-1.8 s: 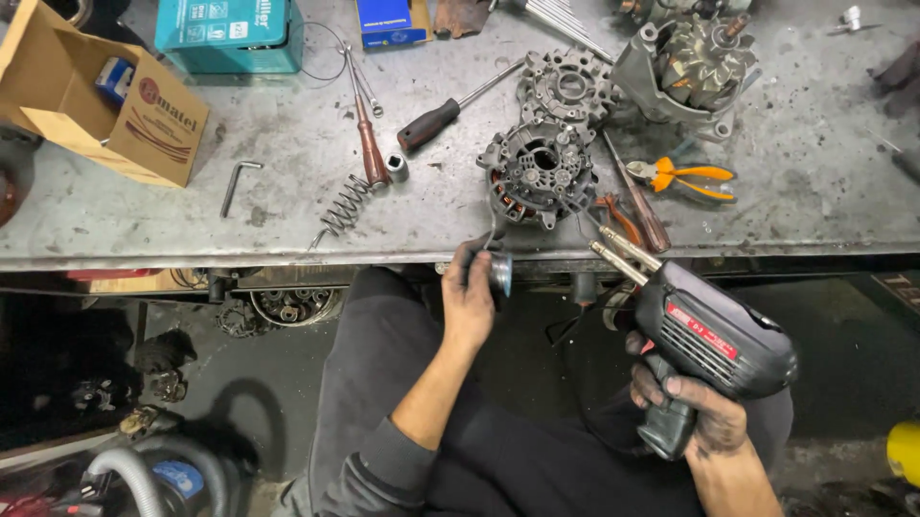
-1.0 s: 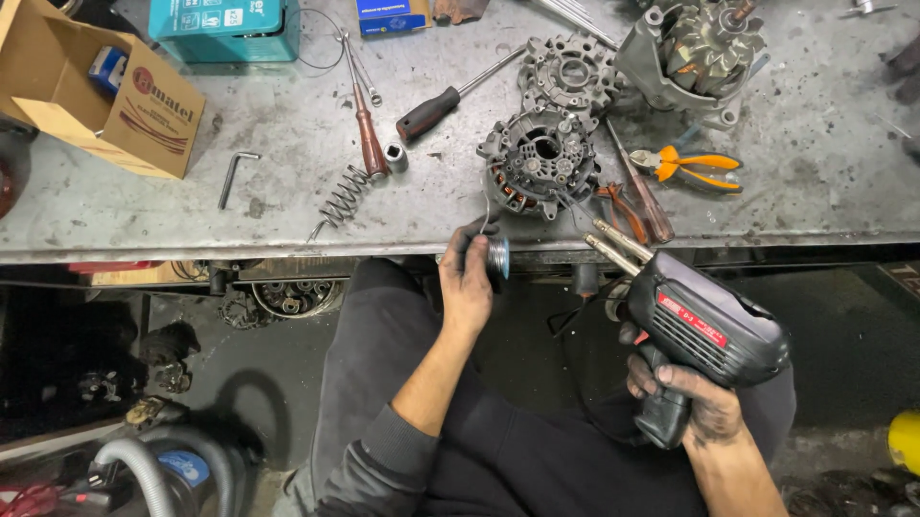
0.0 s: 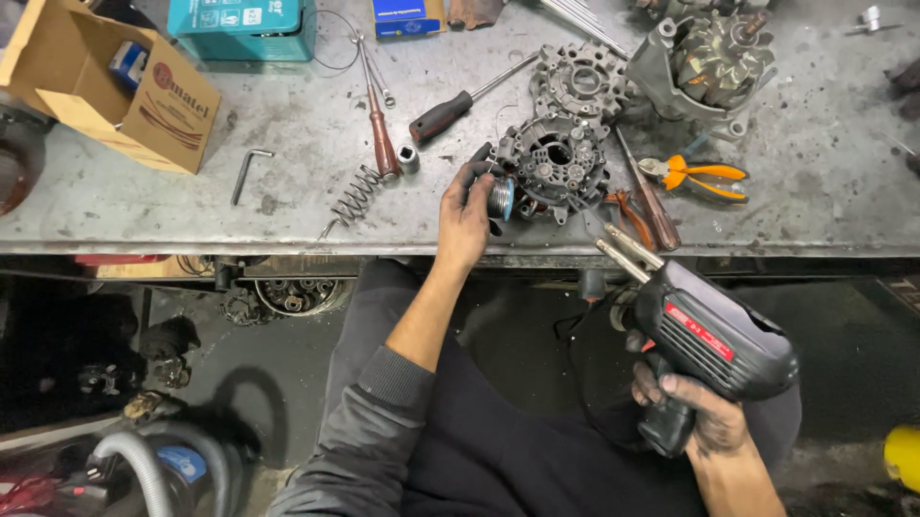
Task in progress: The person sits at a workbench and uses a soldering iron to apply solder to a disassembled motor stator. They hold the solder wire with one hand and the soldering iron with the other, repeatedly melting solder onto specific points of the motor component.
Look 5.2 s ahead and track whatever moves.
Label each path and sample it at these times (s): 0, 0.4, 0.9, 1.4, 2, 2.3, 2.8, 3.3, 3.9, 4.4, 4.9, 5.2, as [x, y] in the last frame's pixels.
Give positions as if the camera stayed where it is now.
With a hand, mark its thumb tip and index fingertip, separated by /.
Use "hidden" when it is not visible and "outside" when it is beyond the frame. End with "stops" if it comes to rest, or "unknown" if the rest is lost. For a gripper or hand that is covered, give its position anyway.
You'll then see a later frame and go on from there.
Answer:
black soldering gun: [706, 337] [725, 343] [703, 344] [700, 347] [701, 345] [711, 339] stops
blue spool of solder wire: [499, 198] [483, 229] [487, 255] [486, 254] [487, 257] [476, 271] [516, 284] [523, 281] stops
round motor stator with copper windings: [555, 167] [536, 175] [532, 183] stops
left hand: [486, 177]/[492, 170] [471, 209]/[479, 196] [475, 235]/[482, 230] [473, 236]/[480, 230] [472, 234]/[477, 228] [468, 245]/[469, 234] [523, 264]/[519, 247] [528, 262]/[525, 247] [531, 262]/[531, 247] stops
right hand: [670, 386]/[650, 323] [680, 390]/[664, 341] [658, 390]/[651, 331] [656, 392]/[650, 347] [652, 388]/[651, 326] [666, 383]/[661, 322] stops

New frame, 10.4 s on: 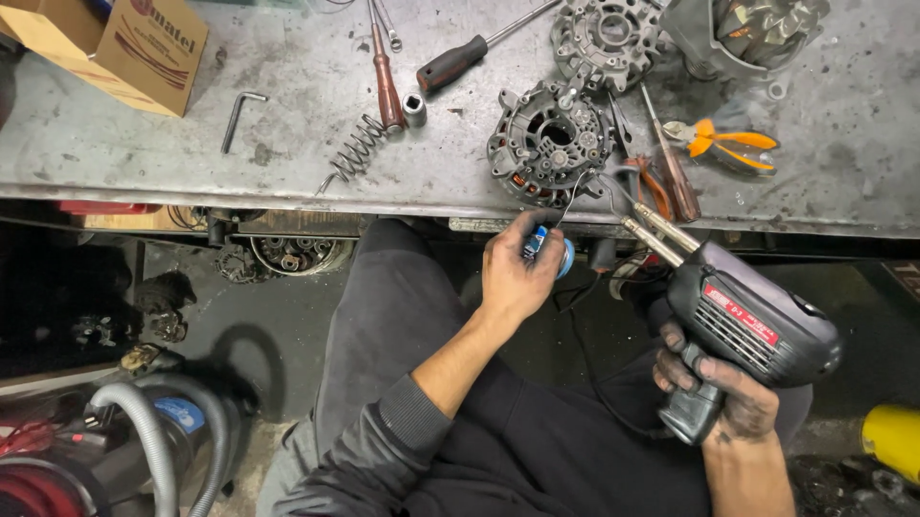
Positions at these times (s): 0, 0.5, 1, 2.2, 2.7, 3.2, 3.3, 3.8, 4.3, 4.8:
black soldering gun: [745, 320] [746, 319] [744, 318] [751, 319] [785, 315] [796, 305] [794, 306] [772, 314] [752, 313] [737, 312]
blue spool of solder wire: [548, 248] [547, 248] [549, 248] [549, 248] [531, 202] [508, 217] [516, 223] [497, 235] [504, 215] [510, 217]
left hand: [558, 231]/[551, 212] [556, 232]/[552, 213] [559, 233]/[554, 215] [561, 232]/[557, 213] [515, 209]/[526, 177] [485, 181]/[520, 172] [496, 184]/[528, 172] [507, 209]/[508, 206] [516, 195]/[512, 192] [528, 199]/[518, 192]
right hand: [708, 370]/[688, 304] [710, 370]/[690, 303] [709, 370]/[688, 304] [717, 375]/[687, 327] [751, 366]/[718, 294] [762, 356]/[721, 307] [763, 359]/[722, 303] [734, 367]/[711, 306] [714, 359]/[699, 298] [689, 359]/[675, 312]

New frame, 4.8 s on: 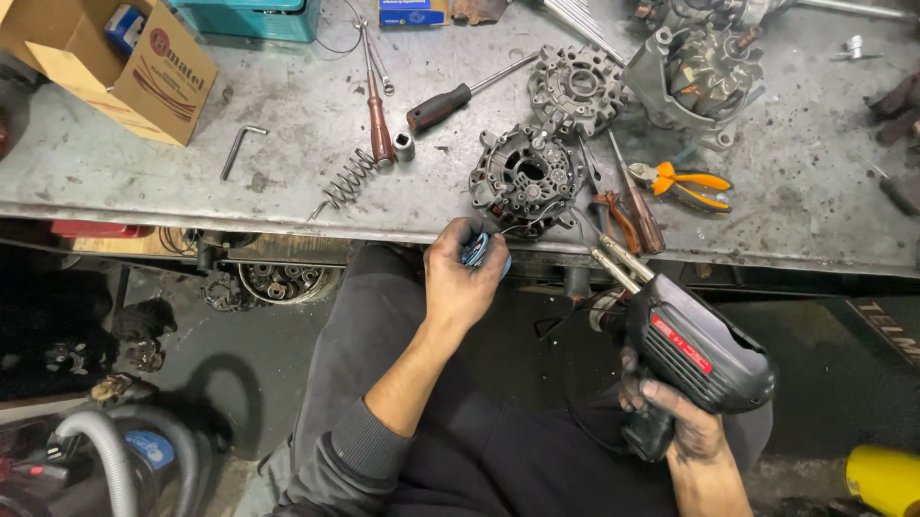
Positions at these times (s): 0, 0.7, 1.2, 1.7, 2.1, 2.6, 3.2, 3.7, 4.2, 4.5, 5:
black soldering gun: [690, 348] [686, 345] [685, 346] [684, 347] [685, 347] [686, 347] [699, 349] [742, 344] [751, 356] [773, 360] [777, 362]
blue spool of solder wire: [483, 254] [485, 253] [487, 252] [485, 254] [485, 253] [487, 253] [478, 256] [459, 255] [517, 280] [549, 274] [550, 264]
left hand: [499, 238]/[490, 232] [507, 242]/[500, 234] [508, 242]/[500, 234] [508, 243]/[502, 234] [507, 244]/[500, 234] [510, 243]/[503, 235] [489, 235]/[486, 231] [440, 245]/[454, 224] [475, 295]/[500, 280] [540, 267]/[549, 256] [542, 252]/[551, 231]
right hand: [648, 392]/[636, 348] [642, 385]/[641, 331] [643, 387]/[644, 327] [643, 388]/[635, 340] [643, 389]/[636, 337] [643, 387]/[641, 330] [661, 394]/[651, 323] [724, 410]/[699, 307] [734, 420]/[700, 352] [753, 419]/[717, 362] [754, 413]/[722, 352]

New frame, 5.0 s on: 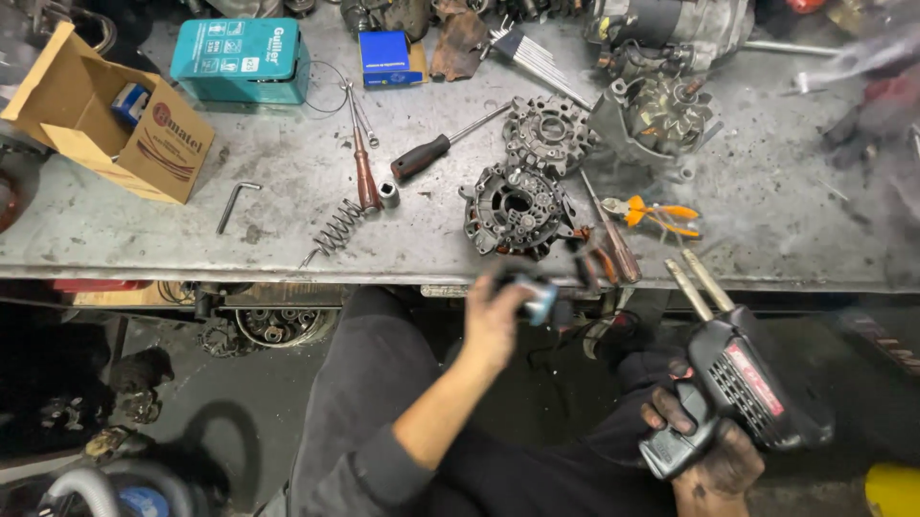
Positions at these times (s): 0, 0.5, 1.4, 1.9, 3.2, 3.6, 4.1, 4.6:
black soldering gun: [750, 383] [670, 380] [659, 375] stops
blue spool of solder wire: [532, 299] [442, 290] [457, 289] [457, 286] [460, 286] [460, 285] [460, 278] [472, 269]
left hand: [524, 289]/[531, 268] [456, 275]/[451, 268] [473, 276]/[467, 268] [476, 275]/[469, 268] [480, 276]/[473, 269] [480, 274]/[473, 268] [479, 272]/[472, 261] [492, 271]/[483, 249]
right hand: [733, 435]/[700, 376] [654, 433]/[634, 361] [642, 432]/[619, 358] stops

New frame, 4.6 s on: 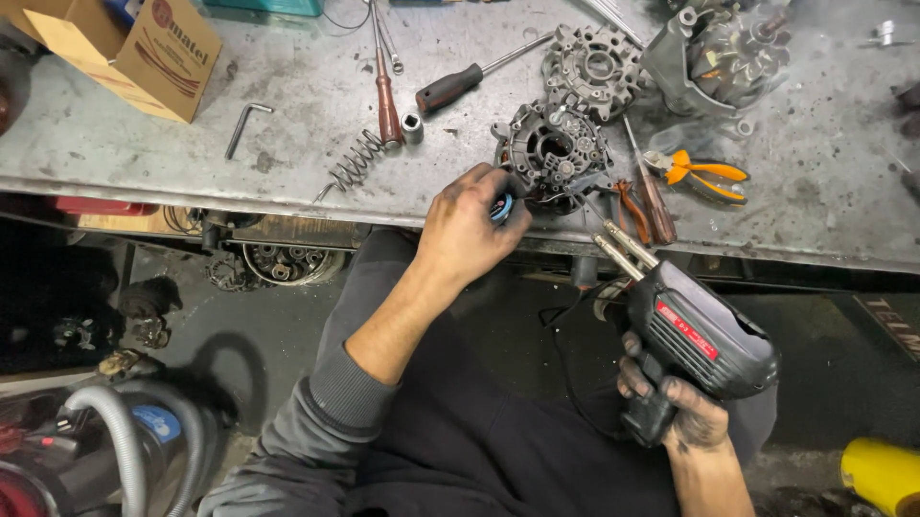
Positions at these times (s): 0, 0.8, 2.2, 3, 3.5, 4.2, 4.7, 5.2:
blue spool of solder wire: [500, 208] [524, 201] hidden hidden [485, 188] [476, 215] [445, 223] [450, 230]
left hand: [523, 212]/[514, 187] [540, 214]/[532, 170] [544, 216]/[558, 164] [546, 216]/[563, 168] [515, 183]/[499, 166] [454, 172]/[474, 191] [426, 189]/[453, 181] [421, 199]/[462, 199]

